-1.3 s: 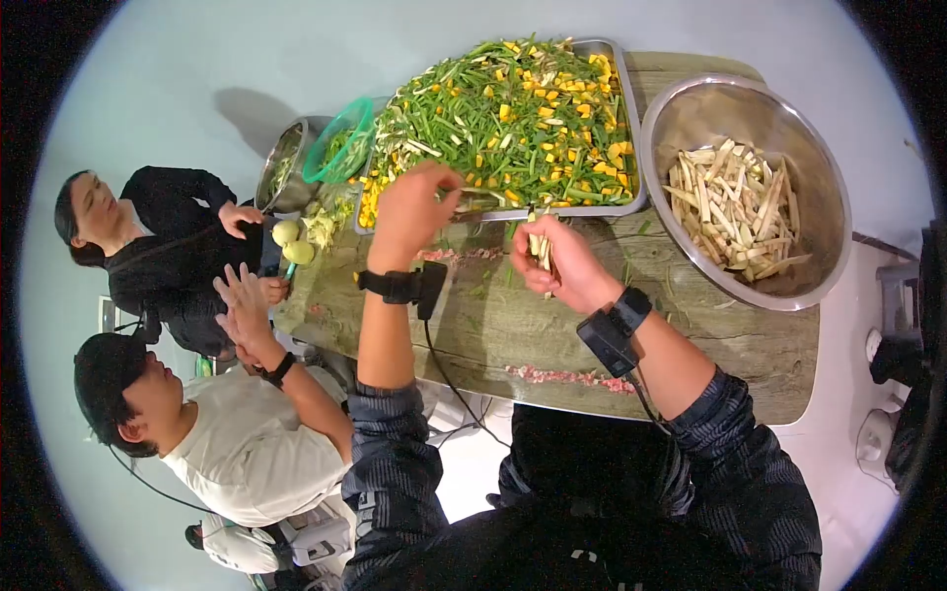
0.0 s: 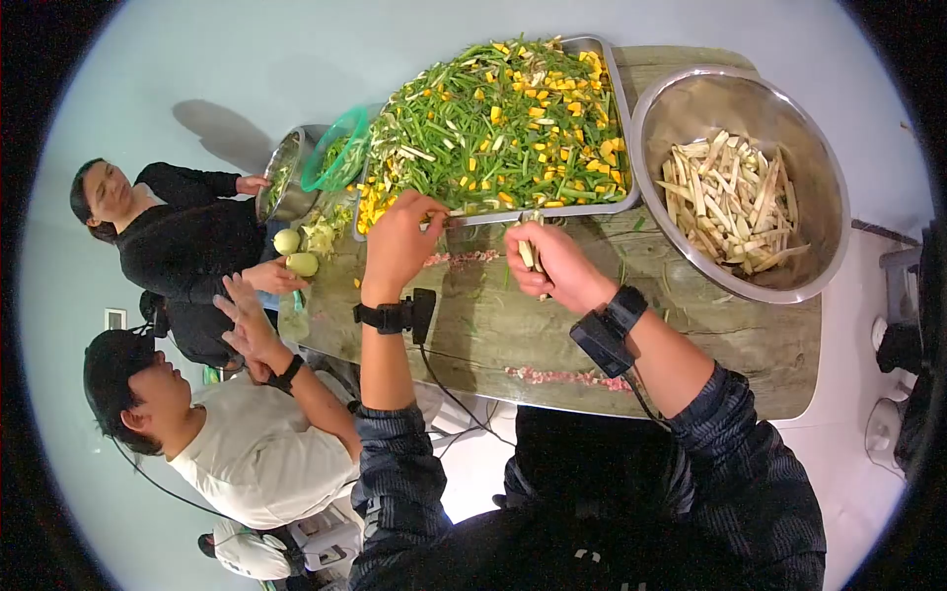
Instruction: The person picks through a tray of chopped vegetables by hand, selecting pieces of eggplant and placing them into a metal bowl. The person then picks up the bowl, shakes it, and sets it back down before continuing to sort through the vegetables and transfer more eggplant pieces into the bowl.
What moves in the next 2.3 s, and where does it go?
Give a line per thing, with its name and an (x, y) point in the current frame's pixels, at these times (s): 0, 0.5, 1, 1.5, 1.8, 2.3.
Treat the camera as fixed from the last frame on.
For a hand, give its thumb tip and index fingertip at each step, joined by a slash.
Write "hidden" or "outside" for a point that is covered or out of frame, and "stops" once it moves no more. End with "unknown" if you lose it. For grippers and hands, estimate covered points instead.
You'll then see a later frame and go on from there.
left hand: (440, 217)/(442, 210) (496, 240)/(500, 223) (432, 213)/(428, 210) (434, 223)/(426, 220) (437, 221)/(429, 217) (511, 265)/(501, 258)
right hand: (515, 231)/(521, 257) (516, 240)/(514, 255) (509, 241)/(515, 260) (510, 242)/(509, 255) (512, 244)/(510, 256) (507, 231)/(499, 242)

